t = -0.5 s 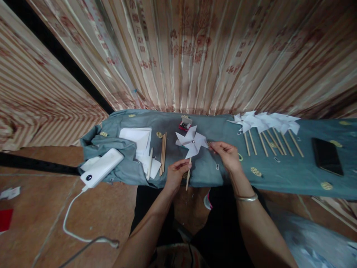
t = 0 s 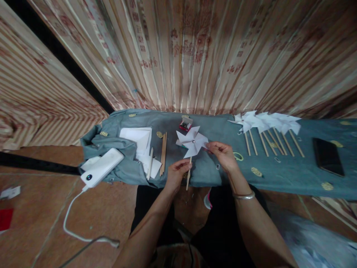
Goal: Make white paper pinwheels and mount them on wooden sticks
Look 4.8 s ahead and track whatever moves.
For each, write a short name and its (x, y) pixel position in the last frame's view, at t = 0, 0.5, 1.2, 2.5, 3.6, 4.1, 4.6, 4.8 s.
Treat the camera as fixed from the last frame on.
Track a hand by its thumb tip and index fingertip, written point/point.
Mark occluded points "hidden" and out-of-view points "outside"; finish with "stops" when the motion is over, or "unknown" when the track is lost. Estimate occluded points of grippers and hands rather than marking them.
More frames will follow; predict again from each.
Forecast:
white paper pinwheel on a wooden stick: (193, 144) (192, 143) (193, 144) (193, 140) (240, 120) (237, 121) (234, 122) (234, 122)
right hand: (206, 145)/(205, 149) (203, 150)/(205, 156) (194, 157)/(194, 160) (192, 168)/(193, 172) (242, 138)/(247, 140) unknown

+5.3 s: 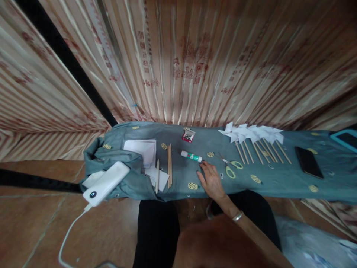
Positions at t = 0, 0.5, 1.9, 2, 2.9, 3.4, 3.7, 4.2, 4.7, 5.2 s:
white square paper sheet: (142, 150) (142, 150) (146, 154) (150, 160) (200, 182) (207, 180) (203, 178) stops
left hand: outside/(246, 255) (212, 215)/(210, 225) (148, 159)/(150, 159) (149, 158)/(152, 159) (206, 195)/(207, 194) (203, 197)/(205, 181) (202, 203)/(208, 188) (201, 202)/(205, 186) stops
right hand: (199, 172)/(199, 164) (199, 172)/(199, 164) (200, 173)/(200, 165) (200, 173)/(200, 165) (208, 190)/(206, 178) (213, 181)/(209, 181) (210, 176)/(208, 178) stops

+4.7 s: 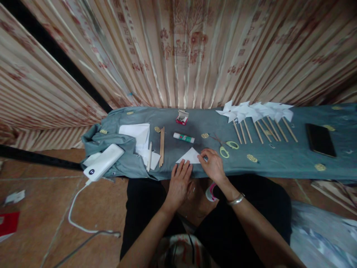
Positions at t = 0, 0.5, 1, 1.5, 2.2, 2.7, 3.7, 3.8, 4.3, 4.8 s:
white square paper sheet: (190, 156) (191, 156) (191, 156) (193, 156) (193, 158) (193, 157) (199, 157) (198, 158) (197, 161) (192, 160)
left hand: (190, 180)/(193, 166) (190, 180)/(193, 165) (190, 180)/(193, 164) (190, 180)/(193, 164) (182, 182)/(187, 166) (182, 181)/(187, 166) (189, 162)/(196, 162) (187, 164)/(194, 164) (191, 171)/(194, 169) (188, 168)/(188, 168)
right hand: (200, 155)/(200, 159) (200, 155)/(200, 159) (200, 155)/(201, 159) (196, 159)/(200, 153) (212, 163)/(208, 158) (202, 158)/(200, 156) (211, 160)/(204, 158) (210, 162)/(203, 159) (208, 166)/(203, 165) (197, 156)/(199, 158)

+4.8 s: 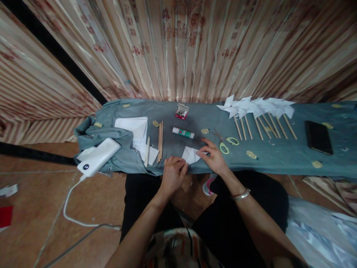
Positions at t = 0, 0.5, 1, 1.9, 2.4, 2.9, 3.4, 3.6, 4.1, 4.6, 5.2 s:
left hand: (187, 164)/(187, 164) (195, 175)/(197, 160) (193, 174)/(195, 158) (193, 174)/(195, 158) (192, 174)/(195, 157) (190, 174)/(194, 159) (174, 181)/(178, 165) (172, 183)/(177, 166) (175, 180)/(172, 165) (175, 158)/(179, 162) (178, 166)/(176, 163)
right hand: (197, 152)/(198, 154) (195, 151)/(197, 153) (195, 151)/(199, 153) (196, 151)/(199, 153) (194, 153)/(197, 150) (204, 151)/(206, 150) (204, 152)/(206, 150) (204, 152)/(206, 150) (201, 156)/(201, 155) (202, 153)/(201, 154) (204, 152)/(202, 152)

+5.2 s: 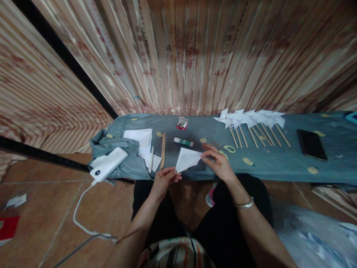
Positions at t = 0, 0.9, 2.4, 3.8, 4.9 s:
white square paper sheet: (187, 159) (183, 156) (184, 149) stops
scissors with light green handles: (221, 149) (221, 149) (203, 171) stops
left hand: (179, 170)/(178, 169) (179, 163)/(177, 161) (178, 152)/(177, 150) (179, 153)/(178, 151) (179, 154)/(179, 152)
right hand: (202, 158)/(201, 158) (217, 151)/(217, 145) (198, 173)/(195, 173) stops

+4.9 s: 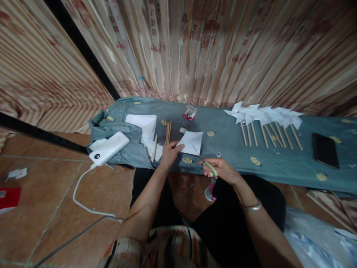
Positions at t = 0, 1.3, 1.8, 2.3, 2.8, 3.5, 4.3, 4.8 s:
white square paper sheet: (191, 143) (192, 143) (191, 143) (191, 143) (191, 143) (192, 145) (205, 156) (199, 144)
scissors with light green handles: (206, 164) (204, 162) (203, 161) (203, 161) (204, 161) (234, 149) (223, 149) (217, 144)
left hand: (184, 146)/(184, 144) (185, 146)/(184, 145) (185, 146)/(184, 145) (185, 146)/(184, 145) (185, 146)/(184, 144) (186, 149)/(184, 148) (188, 149)/(185, 151) (210, 155)/(204, 151)
right hand: (201, 167)/(198, 165) (199, 165)/(196, 164) (198, 166)/(196, 164) (198, 166)/(196, 164) (198, 166)/(196, 164) (228, 151)/(222, 146) (215, 157)/(215, 149) (205, 147)/(210, 142)

